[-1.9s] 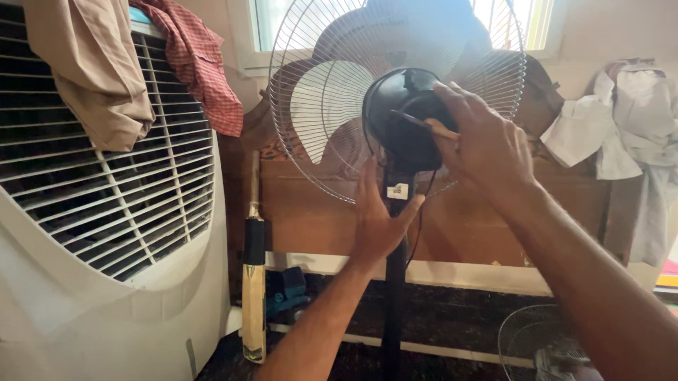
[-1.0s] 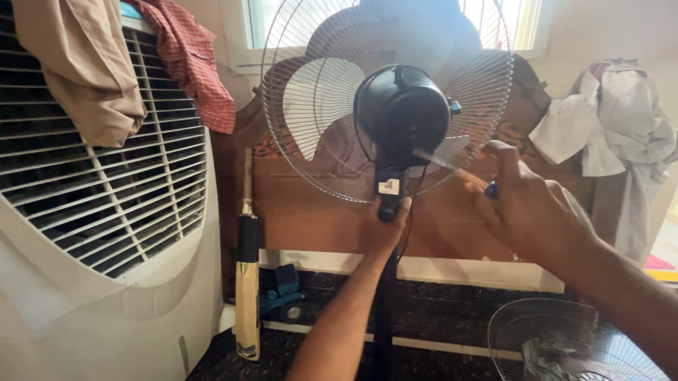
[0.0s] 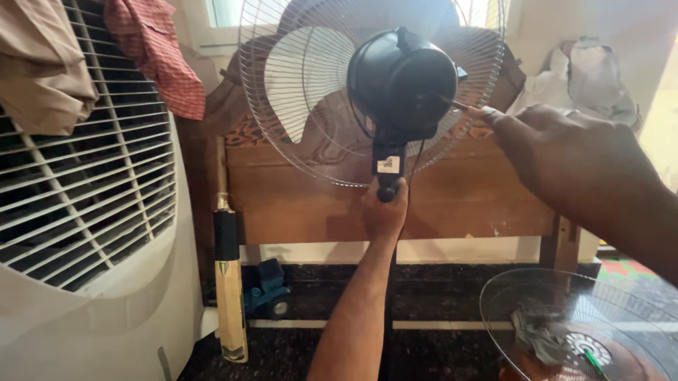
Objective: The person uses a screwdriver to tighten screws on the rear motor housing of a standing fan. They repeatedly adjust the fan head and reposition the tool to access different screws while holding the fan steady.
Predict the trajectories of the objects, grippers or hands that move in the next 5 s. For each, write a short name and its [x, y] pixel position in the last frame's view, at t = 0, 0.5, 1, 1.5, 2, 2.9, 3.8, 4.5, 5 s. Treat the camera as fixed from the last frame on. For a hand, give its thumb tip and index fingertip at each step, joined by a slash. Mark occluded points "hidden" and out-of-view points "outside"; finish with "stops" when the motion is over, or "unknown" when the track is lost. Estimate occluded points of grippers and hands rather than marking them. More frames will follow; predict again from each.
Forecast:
screwdriver with blue and orange handle: [471, 109] [465, 108] [460, 106] [456, 114] [466, 117] [461, 106] [447, 111] [452, 105] [452, 105]
right hand: [524, 149]/[503, 122] [519, 142]/[482, 104] [519, 137]/[472, 99] [508, 145]/[452, 105] [496, 144]/[452, 96] [485, 128]/[453, 96] [485, 147]/[456, 100] [501, 136]/[473, 100] [499, 136]/[475, 106]

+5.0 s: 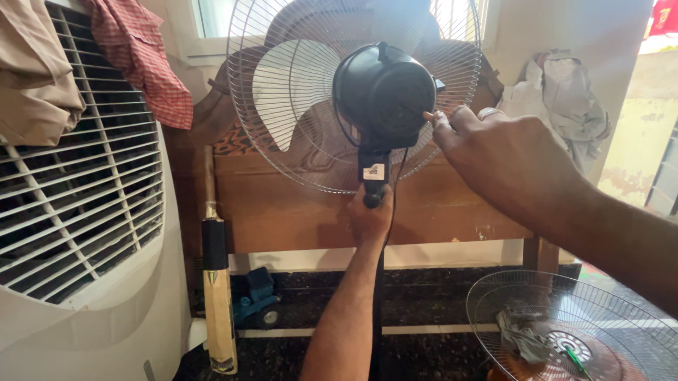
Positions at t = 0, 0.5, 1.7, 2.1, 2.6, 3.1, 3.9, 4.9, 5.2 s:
screwdriver with blue and orange handle: [429, 115] [424, 114] [429, 110] [435, 118] [434, 119] [423, 116] [420, 126] [415, 126] [416, 121]
right hand: [473, 144]/[450, 116] [461, 136]/[437, 113] [438, 126]/[422, 104] [473, 149]/[425, 106] [465, 147]/[423, 103] [460, 142]/[435, 112] [456, 162]/[428, 123] [448, 154]/[421, 124] [460, 160]/[422, 119]

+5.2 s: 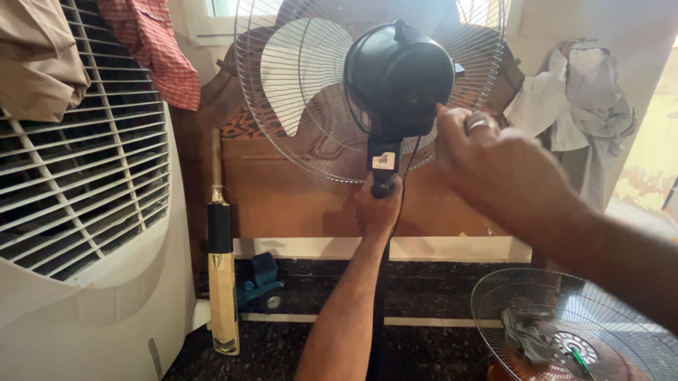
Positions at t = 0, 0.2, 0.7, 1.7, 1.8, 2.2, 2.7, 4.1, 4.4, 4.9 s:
screwdriver with blue and orange handle: [441, 108] [447, 97] [452, 106] [440, 149] [426, 162] [392, 189] stops
black standing fan: [397, 83] [397, 82] [396, 85] [397, 84] [393, 86] [400, 87] [398, 88] [413, 82] stops
left hand: [396, 177]/[388, 176] [397, 176]/[388, 174] [397, 176]/[389, 175] [405, 205]/[387, 189] [398, 220]/[379, 202] [381, 195]/[382, 171] [384, 165]/[372, 154] [461, 111]/[447, 30] [457, 70]/[397, 1] [438, 63]/[419, 17]
right hand: [485, 152]/[447, 106] [485, 120]/[464, 94] [485, 131]/[439, 93] [437, 168]/[449, 168] [420, 180]/[426, 172] [378, 210]/[395, 184] [375, 204]/[386, 197] [377, 204]/[389, 196] [378, 205]/[390, 196] [375, 205]/[391, 202]

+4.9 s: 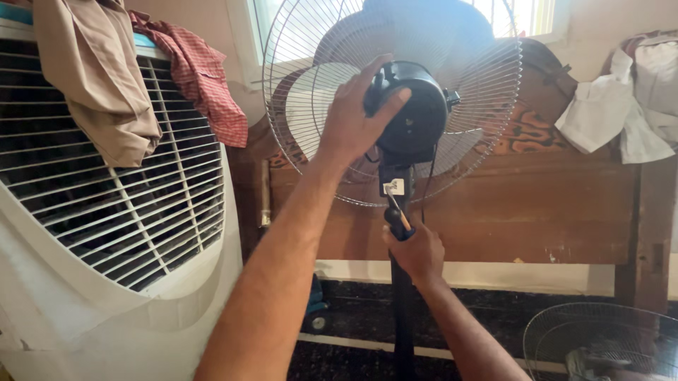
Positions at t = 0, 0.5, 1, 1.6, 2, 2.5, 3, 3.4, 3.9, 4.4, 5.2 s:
screwdriver with blue and orange handle: [403, 217] [403, 216] [402, 217] [402, 217] [403, 217] [402, 216] [404, 217] [403, 217] [404, 217] [406, 217] [445, 188]
left hand: [405, 98]/[388, 60] [398, 69]/[388, 57] [398, 63]/[379, 75] [398, 56]/[380, 66] [419, 102]/[390, 50] [433, 132]/[381, 56] [432, 134]/[381, 58] [432, 137]/[382, 60] [434, 134]/[385, 61] [406, 160]/[362, 112] [413, 214]/[402, 211]
right hand: [384, 229]/[403, 226] [385, 229]/[402, 224] [383, 229]/[401, 227] [385, 229]/[401, 224] [384, 229]/[401, 224] [385, 229]/[398, 218] [385, 228]/[404, 231] [385, 229]/[403, 227] [386, 229]/[399, 226] [388, 230]/[401, 217] [456, 208]/[470, 196]

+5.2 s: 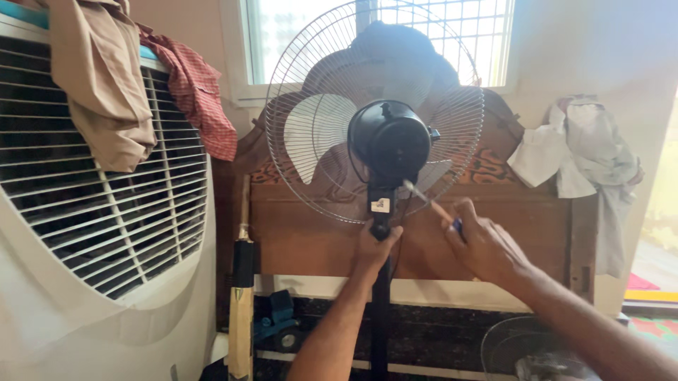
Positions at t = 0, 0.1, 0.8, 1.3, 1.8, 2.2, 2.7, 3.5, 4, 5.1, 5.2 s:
screwdriver with blue and orange handle: [436, 207] [437, 189] [418, 166] [417, 162] [422, 164] [420, 164] [412, 157] [374, 163] [388, 157] [389, 228] [391, 228]
left hand: [401, 230]/[389, 227] [399, 226]/[391, 225] [393, 223]/[386, 224] [395, 227]/[389, 225] [398, 228]/[392, 226] [397, 227]/[391, 228] [396, 230]/[391, 231] [390, 226]/[383, 225] [388, 229]/[379, 227] [385, 225]/[381, 232] [385, 224]/[378, 228]
right hand: [446, 225]/[458, 216] [446, 209]/[461, 199] [450, 186]/[429, 169] [454, 183]/[425, 160] [459, 187]/[432, 161] [443, 180]/[429, 160] [431, 170]/[418, 151] [390, 179]/[392, 178] [397, 171]/[400, 166] [408, 258]/[406, 234] [409, 257]/[407, 234]

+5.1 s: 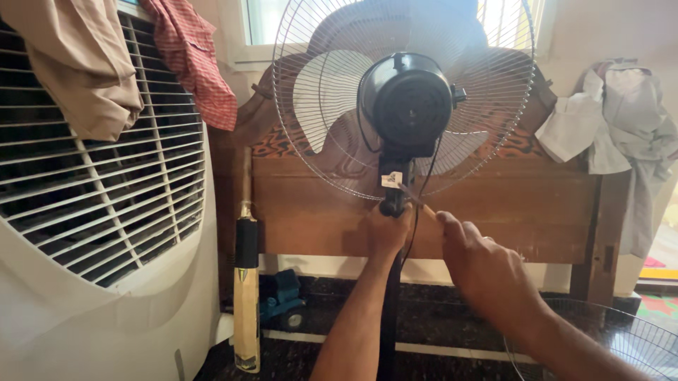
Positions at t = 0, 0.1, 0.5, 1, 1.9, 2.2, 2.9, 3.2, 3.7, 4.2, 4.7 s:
screwdriver with blue and orange handle: [426, 208] [428, 209] [438, 206] [447, 154] [438, 127] [435, 125] [439, 121] [435, 120] [435, 121] [429, 127] [432, 126]
right hand: [448, 243]/[445, 215] [451, 241]/[447, 215] [458, 230]/[457, 210] [477, 186]/[473, 158] [490, 154]/[449, 121] [478, 153]/[440, 123] [487, 145]/[442, 115] [467, 138]/[442, 118] [480, 147]/[453, 125] [456, 151]/[448, 133] [466, 148]/[432, 120]

